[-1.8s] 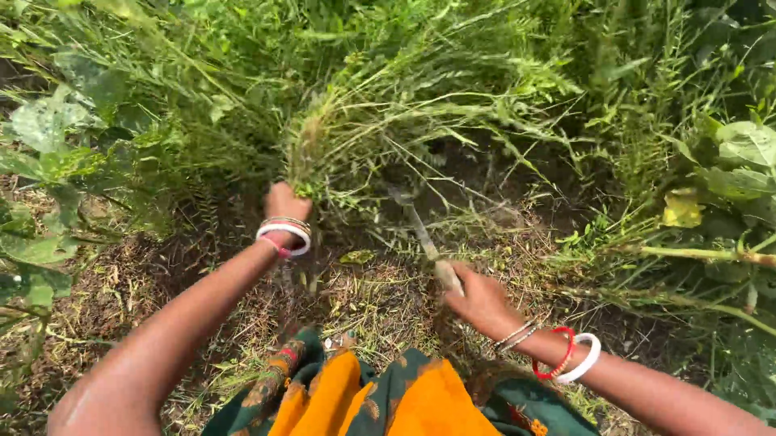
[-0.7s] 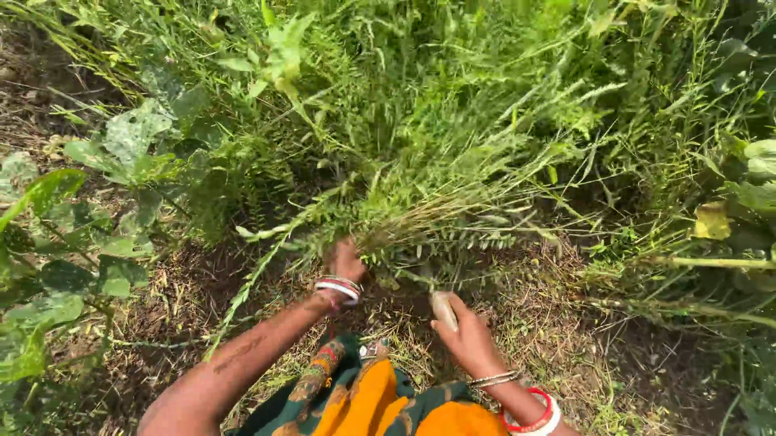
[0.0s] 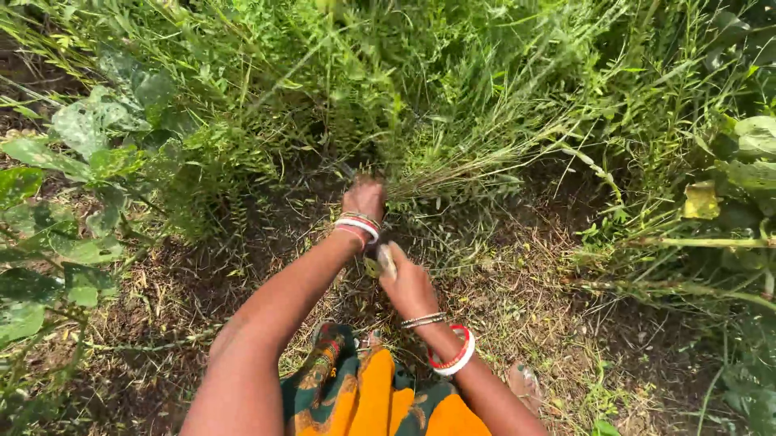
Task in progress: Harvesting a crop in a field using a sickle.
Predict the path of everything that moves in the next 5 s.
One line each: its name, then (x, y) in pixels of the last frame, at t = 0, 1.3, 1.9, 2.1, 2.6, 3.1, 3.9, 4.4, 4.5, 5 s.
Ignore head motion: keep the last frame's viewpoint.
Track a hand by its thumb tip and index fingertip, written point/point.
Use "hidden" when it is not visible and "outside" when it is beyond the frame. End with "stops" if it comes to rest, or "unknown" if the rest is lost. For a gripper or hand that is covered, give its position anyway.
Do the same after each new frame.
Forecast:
curved sickle with wooden handle: (380, 248) (502, 213) (445, 195) (435, 222) (449, 220) (403, 226) (434, 235) (370, 212) (376, 216) (381, 249)
bundle of long grassy crop stalks: (479, 157) (464, 58) (511, 78) (525, 70) (426, 87) (488, 103) (431, 110) (429, 87) (439, 85) (470, 118)
left hand: (373, 195)/(372, 197) (431, 132)/(421, 128) (438, 143)/(428, 134) (435, 141)/(433, 133) (348, 149)/(347, 153) (391, 167)/(391, 154) (323, 161)/(324, 158) (341, 150)/(336, 143) (353, 148)/(347, 138) (371, 168)/(370, 162)
right hand: (381, 281)/(391, 249) (497, 263)/(515, 239) (439, 218)/(451, 197) (434, 255)/(451, 225) (446, 264)/(464, 238) (399, 257)/(415, 228) (433, 287)/(450, 259) (376, 248)/(388, 219) (372, 261)/(388, 227) (387, 291)/(401, 254)

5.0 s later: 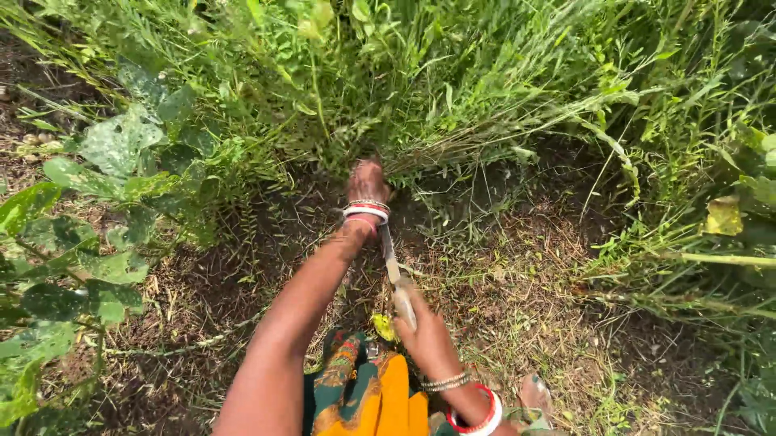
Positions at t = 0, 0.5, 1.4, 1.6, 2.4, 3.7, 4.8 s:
curved sickle with wooden handle: (393, 269) (433, 250) (364, 235) (379, 264) (365, 292) (331, 253) (328, 249)
bundle of long grassy crop stalks: (479, 133) (349, 99) (435, 125) (440, 147) (406, 121) (413, 142) (409, 147)
left hand: (381, 184)/(380, 178) (251, 152)/(249, 159) (355, 178)/(342, 165) (346, 185)/(334, 176) (309, 169)/(307, 167) (302, 188)/(303, 180) (306, 191)/(303, 172)
right hand: (400, 312)/(412, 274) (436, 309)/(452, 274) (371, 271)/(379, 233) (388, 314)/(396, 274) (387, 345)/(389, 300) (340, 295)/(345, 262) (338, 290)/(346, 246)

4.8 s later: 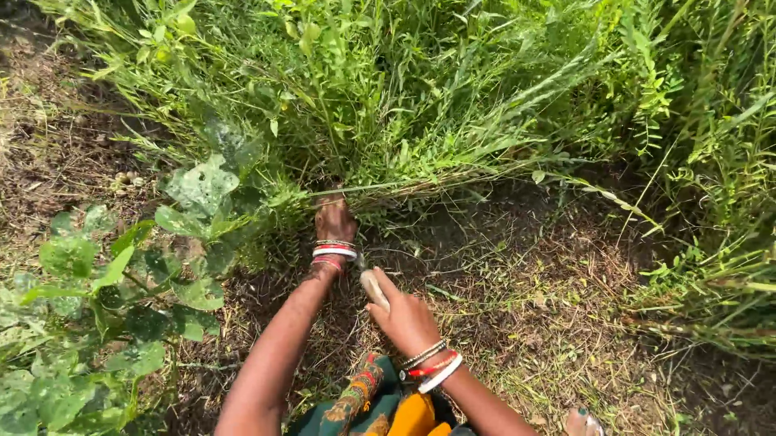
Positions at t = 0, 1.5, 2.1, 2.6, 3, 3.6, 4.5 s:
curved sickle with wooden handle: (364, 271) (448, 249) (392, 245) (410, 289) (418, 251) (375, 238) (402, 267)
bundle of long grassy crop stalks: (443, 172) (397, 119) (473, 171) (446, 155) (347, 122) (450, 147) (397, 120)
left hand: (349, 219)/(345, 201) (318, 182)/(314, 174) (378, 209)/(370, 182) (362, 208)/(350, 180) (289, 180)/(267, 172) (368, 185)/(360, 170) (361, 196)/(355, 196)
right hand: (373, 310)/(381, 268) (450, 293)/(467, 262) (396, 268)/(410, 246) (423, 352)/(431, 306) (426, 302)/(441, 263) (379, 272)/(386, 233) (383, 290)/(388, 254)

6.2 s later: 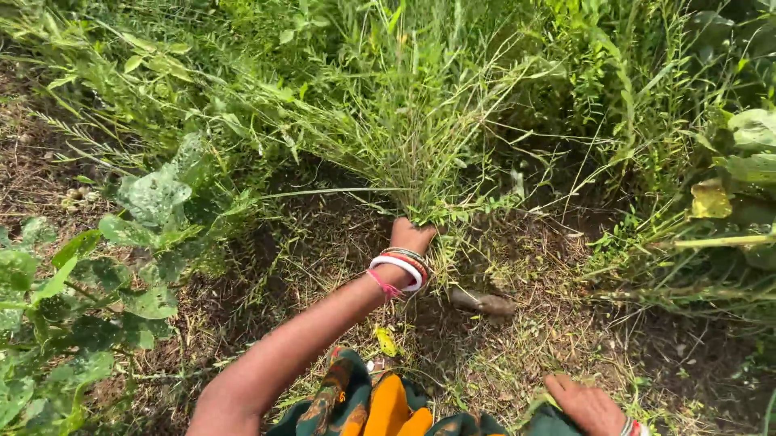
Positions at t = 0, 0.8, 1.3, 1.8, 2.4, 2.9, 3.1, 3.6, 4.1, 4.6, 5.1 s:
curved sickle with wooden handle: (456, 296) (456, 296) (456, 296) (456, 296) (420, 269) (412, 222) (384, 237) (370, 242) (369, 248) (337, 257) (341, 253)
bundle of long grassy crop stalks: (422, 139) (530, 177) (626, 327) outside hidden hidden hidden hidden hidden hidden hidden
small bunch of leafy green crop stems: hidden hidden hidden hidden hidden hidden hidden hidden (279, 219) (267, 200) (259, 198)
broad-leaved plant with holey leaves: (97, 285) (97, 285) (97, 285) (97, 285) (53, 258) outside outside stops
left hand: (441, 227)/(435, 226) (541, 349)/(535, 288) (435, 303)/(440, 297) (415, 287)/(420, 282) (194, 230)/(191, 206) outside (131, 216)/(104, 191) (341, 263)/(342, 268) (299, 234)/(290, 234) (290, 218)/(283, 219) (292, 218)/(287, 234)
right hand: (570, 393)/(555, 380) (585, 277)/(587, 246) unknown

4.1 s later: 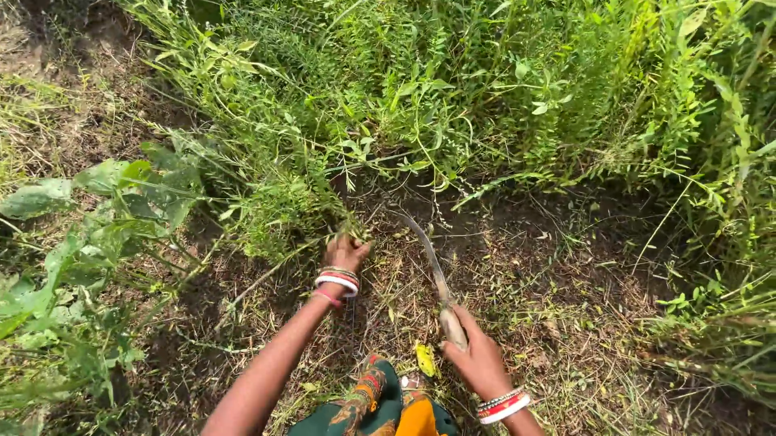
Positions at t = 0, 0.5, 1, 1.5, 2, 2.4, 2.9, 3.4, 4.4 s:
curved sickle with wooden handle: (439, 279) (400, 280) (406, 281) (403, 321) (452, 277) (439, 280) (439, 293) (444, 292) (467, 269)
small bunch of leafy green crop stems: (346, 224) (338, 205) (332, 202) (300, 161) (325, 225) (337, 221) (337, 209) (365, 205) (307, 169)
left hand: (362, 242)/(353, 240) (356, 225)/(349, 225) (359, 226)/(351, 240) (327, 187)/(333, 202) (358, 273)/(350, 279) (380, 267)/(351, 279) (371, 255)/(361, 260) (389, 260)/(384, 256) (291, 230)/(291, 220)
right hand: (448, 346)/(457, 308) (395, 344)/(405, 304) (402, 348)/(414, 309) (415, 412)/(418, 362) (445, 361)/(465, 316) (437, 357)/(455, 313) (437, 365)/(454, 317) (439, 362)/(455, 313) (461, 348)/(479, 304)

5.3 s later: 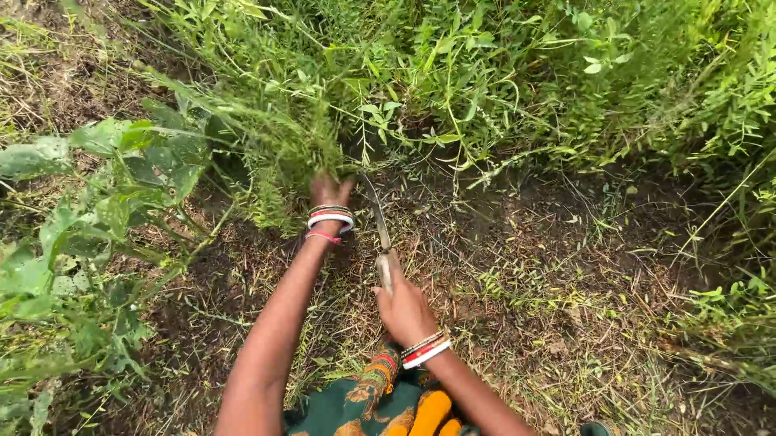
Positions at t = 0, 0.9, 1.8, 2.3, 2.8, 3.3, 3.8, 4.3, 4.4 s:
curved sickle with wooden handle: (383, 236) (408, 266) (391, 309) (380, 270) (351, 275) (383, 325) (344, 278) (325, 290) (343, 308)
small bunch of leafy green crop stems: (303, 133) (263, 180) (304, 164) (253, 183) (296, 161) (260, 210) (250, 191) (283, 173) (282, 170)
left hand: (362, 173)/(334, 177) (296, 225)/(282, 229) (346, 226)/(337, 229) (285, 243)/(252, 242) (320, 229)/(300, 209) (277, 270)/(259, 255) (298, 244)/(285, 244) (295, 239)/(281, 229) (290, 239)/(279, 225)
right hand: (382, 290)/(394, 252) (420, 331)/(426, 288) (403, 372)/(411, 323) (388, 327)/(399, 286) (360, 324)/(367, 278) (404, 388)/(408, 340) (356, 336)/(357, 297) (334, 330)/(335, 287) (357, 369)/(357, 317)

